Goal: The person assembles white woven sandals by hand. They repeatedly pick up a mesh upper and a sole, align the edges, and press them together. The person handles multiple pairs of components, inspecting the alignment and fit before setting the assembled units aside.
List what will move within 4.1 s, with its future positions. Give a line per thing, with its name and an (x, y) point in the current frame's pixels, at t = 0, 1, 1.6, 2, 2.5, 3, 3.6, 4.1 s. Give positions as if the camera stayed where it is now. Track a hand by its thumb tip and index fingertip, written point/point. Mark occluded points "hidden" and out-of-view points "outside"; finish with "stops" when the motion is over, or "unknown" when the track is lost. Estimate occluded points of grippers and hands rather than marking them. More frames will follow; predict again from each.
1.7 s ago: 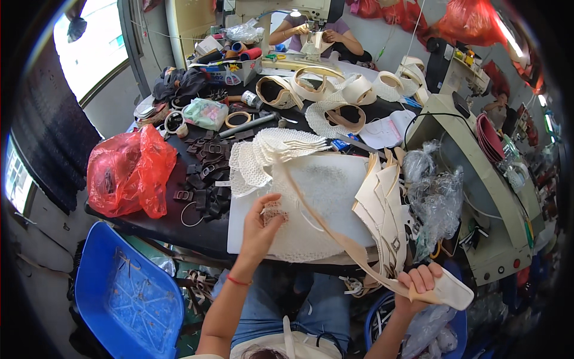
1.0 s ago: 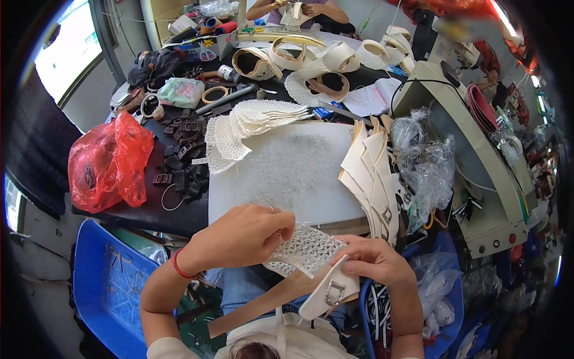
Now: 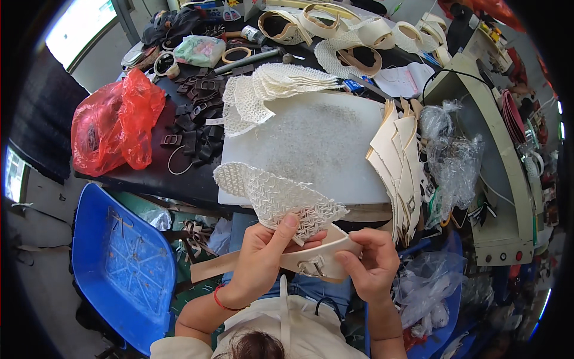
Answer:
white woven mesh upper: (283, 199) (286, 215) (342, 168) (315, 182) (338, 169) (339, 5) (330, 12) (330, 12)
cream buckled sandal strap: (314, 260) (316, 261) (280, 217) (263, 232) (264, 216) outside (310, 4) (310, 4)
white woven mesh upper: (287, 74) (287, 74) (287, 74) (287, 74) (287, 74) (287, 74) (304, 67) (327, 165)
left hand: (289, 216)/(311, 221) (312, 256)/(317, 234) (285, 225)/(273, 172) (272, 249)/(274, 234) (264, 222)/(274, 217) outside (280, 65)/(285, 59) (336, 138)/(343, 129)
right hand: (338, 257)/(350, 236) (339, 247)/(345, 236) (310, 253)/(307, 228) (290, 261)/(292, 246) (299, 249)/(305, 229) (323, 231)/(324, 222) (313, 245)/(312, 241) (354, 234)/(367, 222)

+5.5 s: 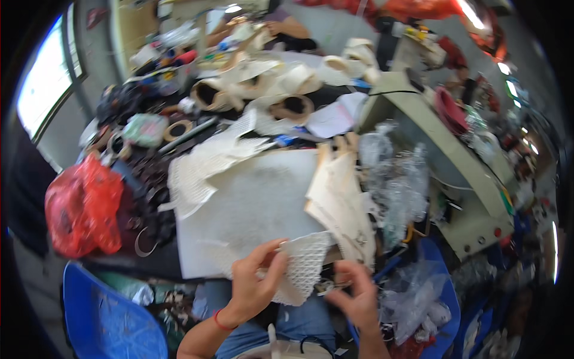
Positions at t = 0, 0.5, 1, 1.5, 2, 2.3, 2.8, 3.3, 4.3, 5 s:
white woven mesh upper: (291, 267) (316, 276) (327, 278) (291, 274) (262, 280) (244, 285) (239, 291) (239, 282) (238, 209) (238, 205)
cream buckled sandal strap: (348, 206) (348, 206) (348, 206) (348, 206) (348, 206) (348, 206) (348, 206) (348, 206) (350, 204) (367, 198)
right hand: (326, 289)/(337, 268) (347, 275)/(342, 263) (354, 278)/(348, 266) (328, 265)/(328, 247) (235, 251)/(228, 237) (228, 260)/(216, 250) (225, 266)/(217, 255) (231, 260)/(227, 256) (356, 226)/(364, 214) (367, 217)/(386, 197)

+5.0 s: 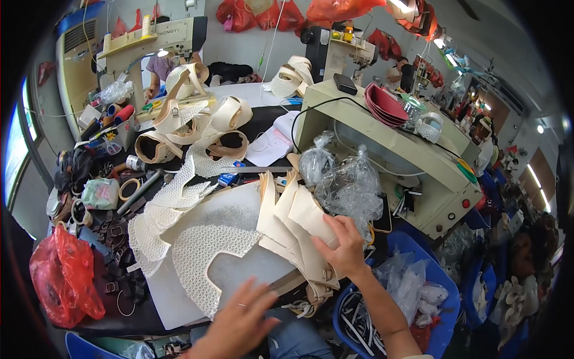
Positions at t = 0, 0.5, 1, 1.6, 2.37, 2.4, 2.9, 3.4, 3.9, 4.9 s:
white woven mesh upper: (202, 251) (202, 251) (202, 251) (202, 251) (202, 251) (202, 251) (202, 251) (202, 251) (202, 251) (207, 266)
cream buckled sandal strap: (314, 220) (382, 195) (319, 261) (277, 336) (293, 323) (296, 327) (292, 323) (277, 328) (300, 320) (299, 288)
left hand: (271, 319)/(272, 291) (332, 254)/(314, 236) (325, 280)/(331, 264) (262, 320)/(281, 316) (275, 327)/(276, 313) (282, 333)/(280, 317) (271, 341)/(274, 333) (268, 348)/(266, 345) (194, 320)/(206, 314) (231, 314)/(230, 298)
right hand: (319, 238)/(332, 215) (388, 227)/(396, 203) (323, 303)/(347, 282) (281, 327)/(272, 319) (298, 339)/(290, 336) (299, 337)/(290, 334) (294, 333)/(282, 316) (295, 343)/(289, 333) (279, 337)/(274, 322) (287, 313)/(289, 291)

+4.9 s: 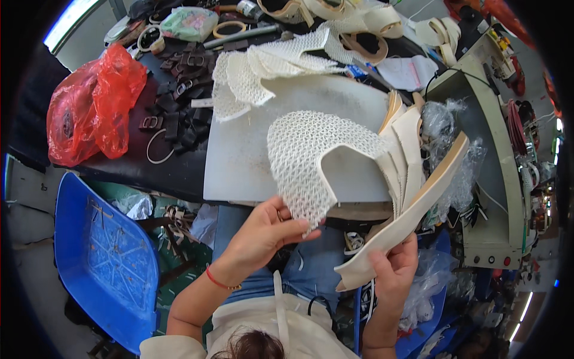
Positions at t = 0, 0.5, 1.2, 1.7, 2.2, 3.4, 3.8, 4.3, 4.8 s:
white woven mesh upper: (305, 144) (307, 165) (302, 171) (297, 174) (307, 184) (291, 169) (358, 140) (332, 138) (282, 146)
cream buckled sandal strap: (399, 229) (378, 225) (366, 222) (363, 221) (357, 230) (399, 251) (400, 218) (377, 179) (349, 179)
left hand: (309, 217)/(313, 196) (314, 243)/(326, 238) (319, 259)/(324, 251) (321, 265)/(327, 251) (322, 269)/(325, 250) (376, 272)/(396, 259) (365, 271)/(429, 284) (348, 246)/(381, 241) (320, 253)/(362, 248)
right hand: (373, 249)/(388, 226) (355, 245)/(370, 228) (346, 242)/(357, 230) (342, 244)/(356, 228) (338, 248)/(340, 234) (450, 275)/(460, 251) (408, 256)/(388, 247) (361, 169)/(346, 183) (358, 176)/(339, 194)

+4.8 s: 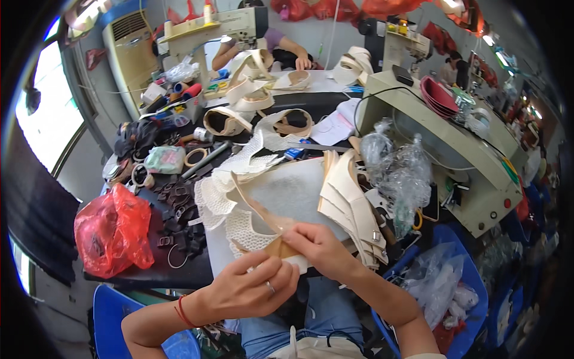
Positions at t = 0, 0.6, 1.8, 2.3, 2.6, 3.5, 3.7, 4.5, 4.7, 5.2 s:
white woven mesh upper: (244, 232) (251, 233) (257, 236) (267, 244) (251, 221) (265, 213) (279, 216) (301, 225) (295, 242) (276, 240)
cream buckled sandal strap: (280, 235) (275, 227) (318, 236) (353, 278) (332, 286) (304, 271) (309, 277) (325, 276) (330, 290) (317, 290)
left hand: (278, 279)/(295, 267) (289, 273)/(297, 253) (243, 223)/(228, 212) (274, 228)/(264, 206) (274, 244)/(285, 228) (267, 250)/(286, 242) (271, 250)/(288, 241) (267, 262)/(273, 252) (289, 261)/(305, 266) (283, 254)/(295, 259)
right hand: (288, 231)/(287, 246) (279, 218)/(282, 229) (347, 235)/(346, 223) (395, 248)/(385, 249) (367, 253)/(352, 251) (322, 239)/(308, 234) (327, 253)/(315, 246) (347, 242)/(338, 241) (343, 261)/(334, 258) (327, 282)/(326, 268)

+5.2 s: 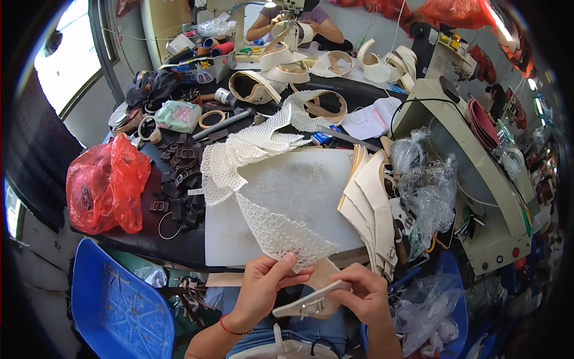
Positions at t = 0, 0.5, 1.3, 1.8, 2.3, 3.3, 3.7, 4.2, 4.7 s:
white woven mesh upper: (283, 233) (282, 241) (284, 248) (324, 213) (330, 233) (354, 68) (317, 83) stops
cream buckled sandal strap: (316, 301) (315, 283) (309, 291) (293, 271) (287, 283) (284, 72) (276, 131) stops
white woven mesh upper: (264, 132) (264, 132) (264, 132) (264, 132) (264, 132) (277, 124) (282, 122) (251, 84) (297, 295)
left hand: (289, 255)/(301, 262) (289, 262)/(300, 266) (300, 290)/(301, 266) (264, 298)/(250, 272) (275, 291)/(282, 278) (346, 85)/(333, 79) (262, 137)/(274, 132) (271, 105)/(280, 93) (303, 264)/(302, 265)
right hand: (330, 296)/(334, 281) (331, 276)/(344, 263) (328, 281)/(333, 270) (328, 275)/(328, 254) (304, 307)/(306, 283) (325, 276)/(325, 267) (305, 284)/(303, 278) (292, 295)/(292, 287) (318, 267)/(316, 258)

